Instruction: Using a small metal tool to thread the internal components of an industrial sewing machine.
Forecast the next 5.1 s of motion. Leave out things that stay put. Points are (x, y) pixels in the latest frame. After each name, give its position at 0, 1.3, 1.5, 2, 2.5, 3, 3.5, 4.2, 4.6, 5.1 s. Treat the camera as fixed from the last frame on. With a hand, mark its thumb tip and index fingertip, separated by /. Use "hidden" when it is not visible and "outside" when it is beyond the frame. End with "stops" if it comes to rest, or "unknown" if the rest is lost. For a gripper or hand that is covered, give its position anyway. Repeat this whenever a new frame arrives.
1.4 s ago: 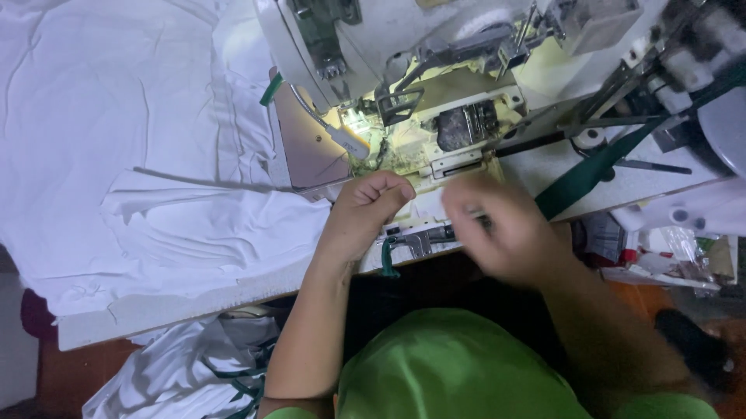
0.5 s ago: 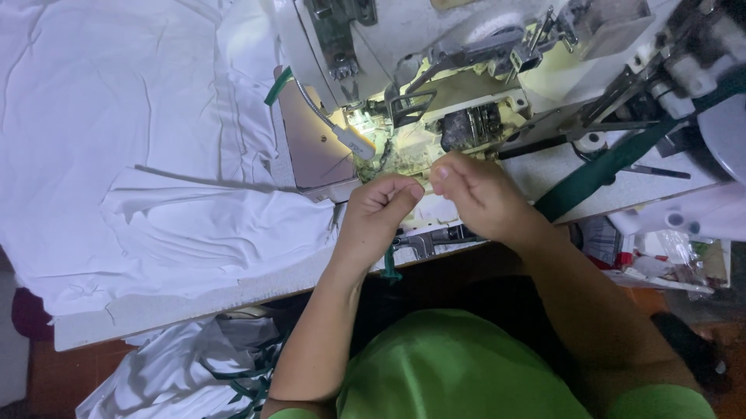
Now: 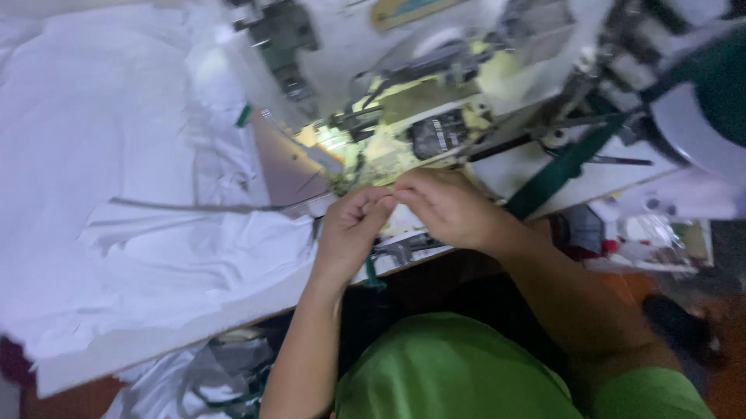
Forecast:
metal tweezers: hidden hidden hidden (410, 231) (410, 225) (421, 193) (414, 182) stops
thin white thread: (393, 194) (381, 180) (380, 182) (388, 199) (397, 199) (390, 180) hidden hidden hidden hidden
left hand: (393, 197)/(400, 198) (377, 179)/(385, 178) (376, 182)/(385, 180) (385, 194)/(393, 194) (392, 199)/(395, 179) (385, 213)/(378, 185) (371, 238)/(365, 213) (376, 236)/(370, 212) stops

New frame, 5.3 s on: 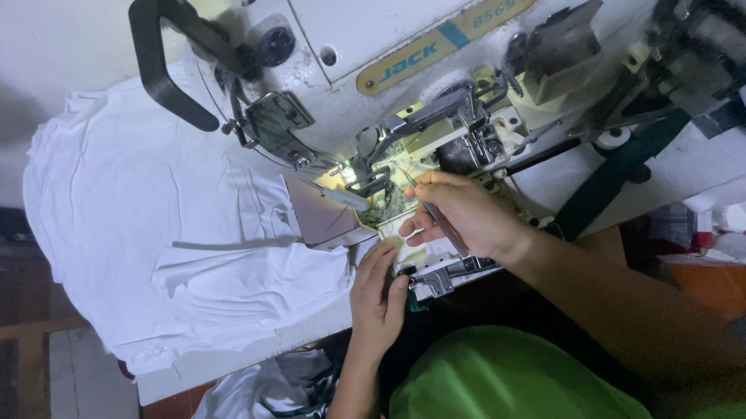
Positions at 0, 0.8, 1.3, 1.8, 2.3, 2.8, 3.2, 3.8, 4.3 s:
metal tweezers: (436, 215) (434, 217) (435, 220) (424, 217) (429, 244) (429, 258) (400, 216) (399, 220) (405, 215)
thin white thread: hidden hidden (417, 244) (404, 238) (390, 231) (375, 224) stops
left hand: (401, 276)/(398, 252) (401, 278)/(399, 254) (396, 279)/(395, 256) (365, 264)/(364, 249) (372, 226)/(361, 218) (370, 226)/(369, 223) (365, 226)/(366, 225) (364, 225)/(366, 225) (364, 229)/(360, 218)
right hand: (416, 188)/(407, 195) (413, 190)/(405, 197) (413, 194)/(404, 203) (403, 192)/(396, 198) (407, 224)/(397, 229) (407, 240)/(396, 249) (428, 223)/(410, 211) (427, 225)/(407, 214) (428, 224)/(413, 219)

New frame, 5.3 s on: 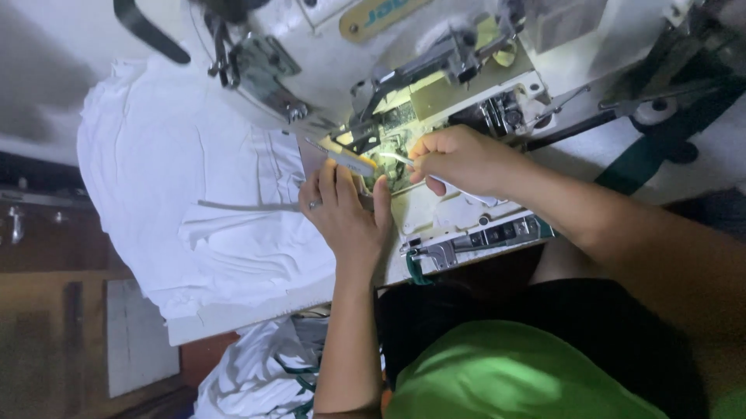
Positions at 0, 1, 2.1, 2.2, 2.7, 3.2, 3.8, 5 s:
metal tweezers: (432, 176) (422, 174) (425, 172) (425, 172) (425, 174) (425, 173) (423, 174) (406, 163)

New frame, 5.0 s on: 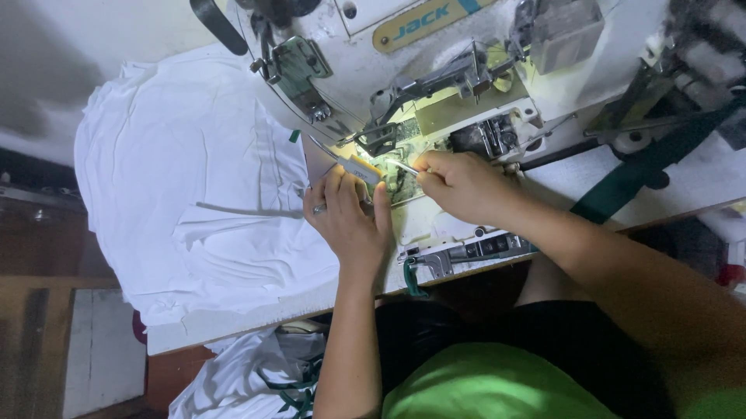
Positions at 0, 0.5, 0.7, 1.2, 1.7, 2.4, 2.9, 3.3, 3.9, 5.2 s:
right hand: (423, 178)/(420, 185) (413, 175)/(416, 186) (413, 175)/(417, 187) (420, 178)/(425, 195) (422, 177)/(426, 194) (424, 172)/(430, 190) (421, 170)/(425, 187) (422, 173)/(426, 191) (420, 174)/(426, 191) (434, 132)/(421, 129)

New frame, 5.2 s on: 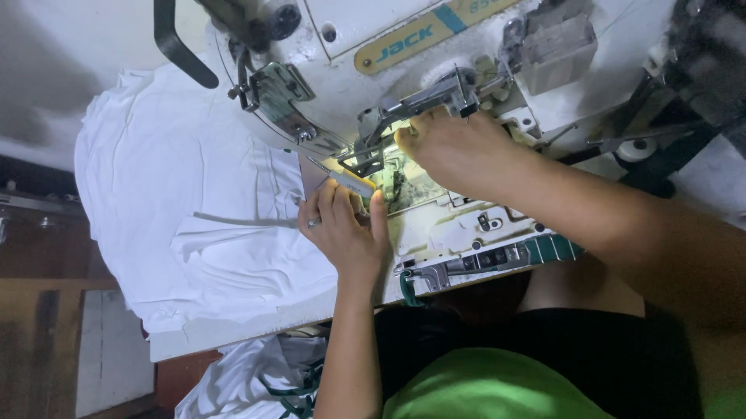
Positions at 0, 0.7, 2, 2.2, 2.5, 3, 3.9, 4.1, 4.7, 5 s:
metal tweezers: hidden hidden (444, 164) (435, 165) (415, 193) (413, 200) (411, 213) (427, 181) (418, 188) (413, 184)
left hand: (378, 194)/(355, 197) (329, 192)/(344, 202) (279, 135)/(279, 137) (302, 143)/(297, 120) (320, 166)/(322, 139) (322, 157)/(320, 131) (320, 150)/(316, 125) stops
right hand: (427, 143)/(414, 140) (478, 93)/(443, 69) (476, 179)/(462, 174) (462, 196)/(452, 185) (441, 213)/(437, 212) (439, 220)/(438, 222) (437, 230)/(434, 229) (451, 215)/(447, 210) (445, 214)/(443, 213) (439, 206)/(438, 209)

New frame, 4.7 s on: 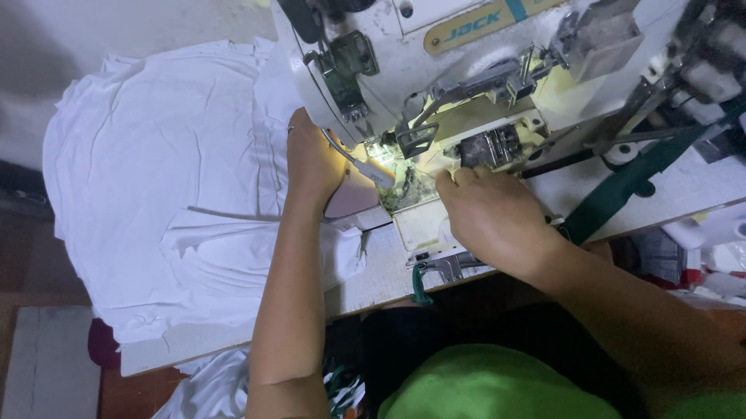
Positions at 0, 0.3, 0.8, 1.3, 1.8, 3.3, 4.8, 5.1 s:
metal tweezers: (434, 177) (428, 173) (426, 164) (431, 185) (429, 169) (434, 168) (438, 172) (432, 169)

